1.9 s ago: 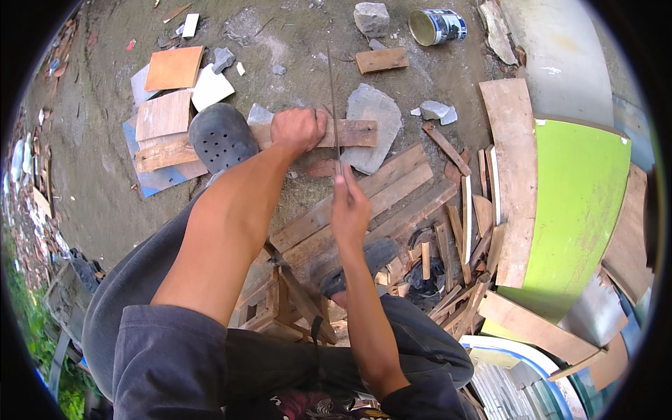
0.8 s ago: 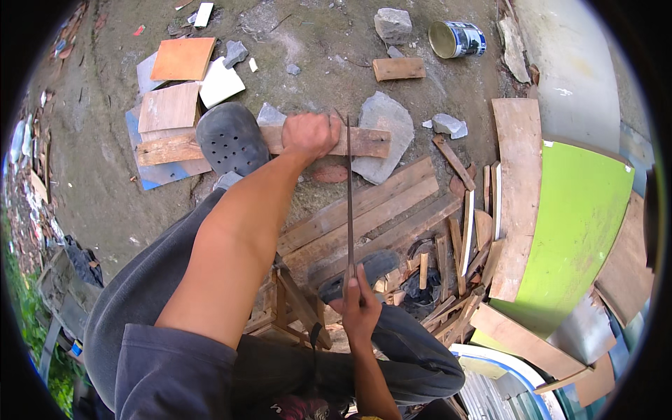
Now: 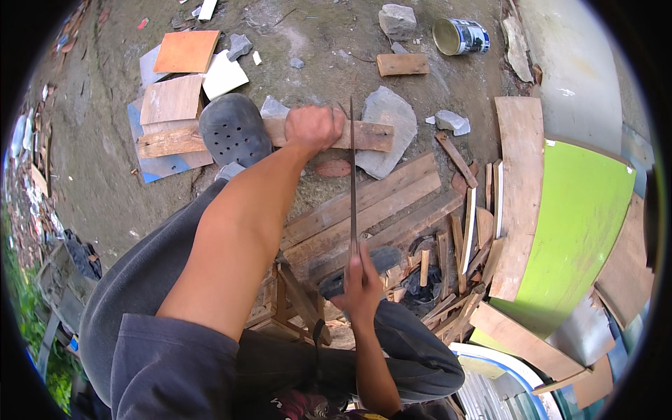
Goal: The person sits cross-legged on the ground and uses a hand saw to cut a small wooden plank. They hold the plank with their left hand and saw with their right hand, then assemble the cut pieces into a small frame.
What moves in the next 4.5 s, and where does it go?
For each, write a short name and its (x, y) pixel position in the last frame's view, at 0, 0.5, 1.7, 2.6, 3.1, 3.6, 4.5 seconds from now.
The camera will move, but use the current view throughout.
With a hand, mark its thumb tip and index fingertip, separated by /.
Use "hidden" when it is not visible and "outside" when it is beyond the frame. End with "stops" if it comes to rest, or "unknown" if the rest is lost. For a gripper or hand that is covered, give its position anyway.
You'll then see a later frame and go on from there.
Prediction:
hand saw: (353, 194) (355, 210) (351, 182) (352, 197) (357, 129) (361, 135) (353, 162)
right hand: (354, 250)/(359, 235) (357, 258)/(364, 242) (356, 244)/(359, 229) (354, 255)/(357, 240) (359, 179)/(357, 192) (361, 181)/(340, 209) (356, 213)/(347, 241)

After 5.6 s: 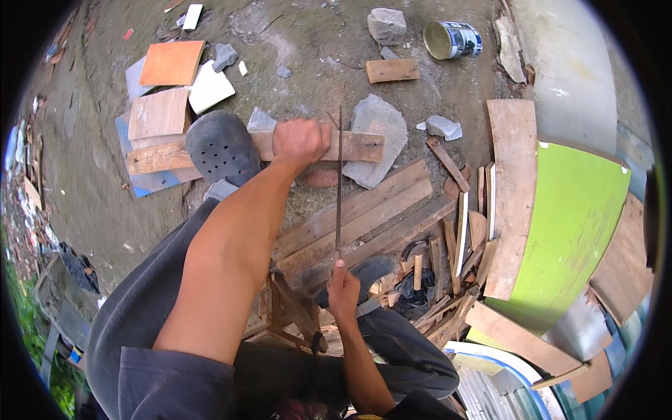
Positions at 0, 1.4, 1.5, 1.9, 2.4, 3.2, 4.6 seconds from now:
hand saw: (339, 202) (339, 179) (341, 209) (341, 213) (340, 164) (341, 200) (341, 222)
right hand: (337, 250)/(330, 267) (341, 231)/(333, 254) (343, 251)/(336, 274) (339, 260)/(333, 281) (339, 231)/(331, 254) (339, 275)/(342, 280) (346, 271)/(336, 295)

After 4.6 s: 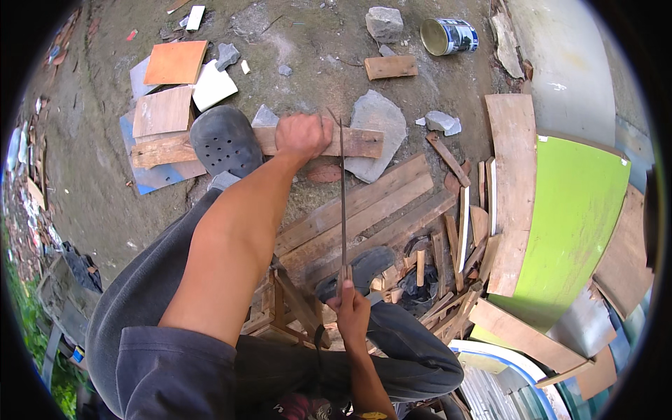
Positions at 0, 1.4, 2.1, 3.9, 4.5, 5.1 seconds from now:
hand saw: (343, 215) (343, 171) (343, 212) (439, 369) (461, 387) (468, 379)
wooden plank with dark knots: (260, 141) (261, 139) (260, 140) (271, 133) (259, 123) (262, 126)
left hand: (326, 120)/(312, 131) (328, 121)/(314, 130) (325, 120)/(314, 129) (333, 215)/(341, 193) (309, 151)/(311, 109) (303, 142)/(319, 112)
right hand: (348, 264)/(338, 288) (346, 233)/(336, 259) (348, 267)/(337, 293) (395, 379)/(381, 379) (434, 370)/(416, 364) (433, 370)/(417, 362)

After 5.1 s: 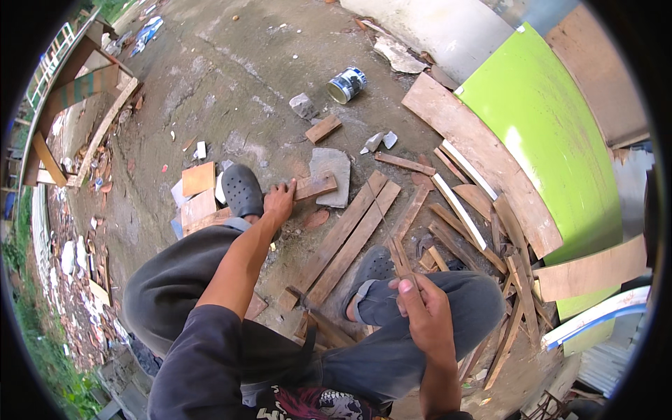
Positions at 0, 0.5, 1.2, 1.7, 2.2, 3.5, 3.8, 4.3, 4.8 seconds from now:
hand saw: (392, 237) (343, 233) (396, 271) (404, 263) (387, 203) (365, 200) stops
wooden plank with dark knots: (262, 204) (264, 203) (258, 199) (254, 203) (258, 205) (249, 200) (246, 200) (251, 206) (266, 207)
weathered brown wooden plank: (341, 231) (341, 231) (341, 231) (341, 231) (341, 231) (339, 232) (273, 215) (262, 202) (263, 199)
left hand: (292, 204)/(293, 180) (291, 205)/(296, 179) (274, 212)/(269, 188) (315, 247)/(307, 239) (267, 211)/(261, 187) (245, 218)/(236, 192) (241, 220)/(228, 192) (248, 221)/(238, 193) (266, 217)/(270, 188)
right hand: (402, 282)/(395, 290) (389, 275)/(385, 286) (412, 277)/(408, 294) (415, 275)/(421, 284) (404, 248)/(411, 241) (328, 249)/(357, 237) (287, 246)/(300, 218) (274, 232)/(291, 205) (329, 242)/(348, 230)

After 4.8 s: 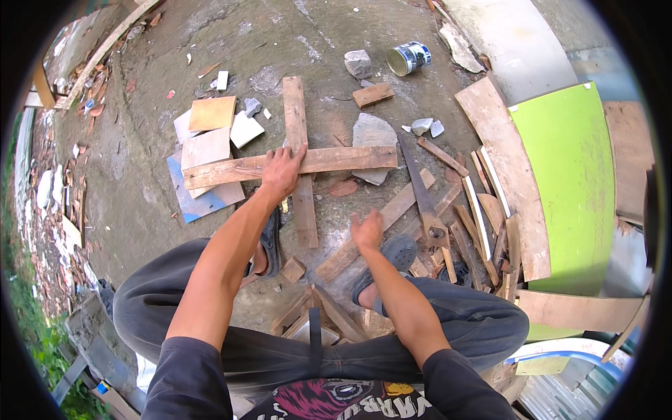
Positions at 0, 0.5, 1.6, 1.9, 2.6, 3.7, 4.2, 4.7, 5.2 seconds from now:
wooden plank with dark knots: (291, 163) (284, 166) (289, 166) (285, 168) (277, 162) (280, 165) (288, 163) stops
light brown wooden plank: (379, 224) (380, 224) (393, 179) (374, 168) (376, 168) (372, 168) stops
left hand: (290, 175)/(303, 143) (279, 181)/(288, 147) (304, 187)/(299, 147) (297, 179)/(296, 149) (298, 175)/(307, 147) (313, 141)/(286, 115) (344, 179)/(334, 147) (336, 181)/(336, 152) (332, 180)/(333, 152)
right hand: (351, 216)/(373, 208) (361, 225)/(393, 214) (383, 190)/(404, 169) (366, 183)/(389, 160) (365, 184)/(380, 150) (364, 182)/(381, 156) (379, 176)/(397, 154) (381, 162)/(369, 176) (381, 154)/(373, 173)

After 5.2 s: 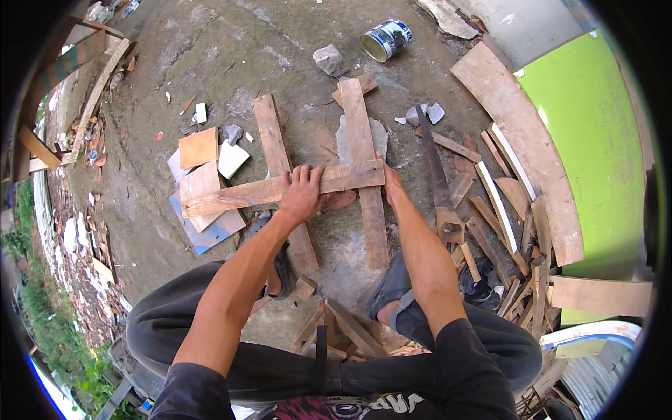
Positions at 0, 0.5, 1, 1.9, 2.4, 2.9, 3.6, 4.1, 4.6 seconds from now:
light brown wooden plank: (365, 173) (365, 173) (365, 173) (371, 168) (392, 167) (365, 173) (390, 175) (374, 175) (373, 177)
flat gray stone slab: (363, 147) (389, 153) stops
left hand: (329, 194)/(324, 164) (325, 194)/(321, 166) (333, 192)/(327, 162) (325, 192)/(329, 158) (324, 189)/(329, 157) (321, 191)/(329, 161) (321, 191)/(330, 161) (324, 194)/(329, 159) (348, 206)/(327, 160)
right hand: (382, 153)/(381, 173) (396, 158)/(404, 173) (405, 163)/(407, 170) (364, 213)/(391, 183) (382, 209)/(410, 179) (365, 220)/(389, 189) (378, 221)/(407, 192) (372, 222)/(396, 194) (442, 224)/(459, 218)

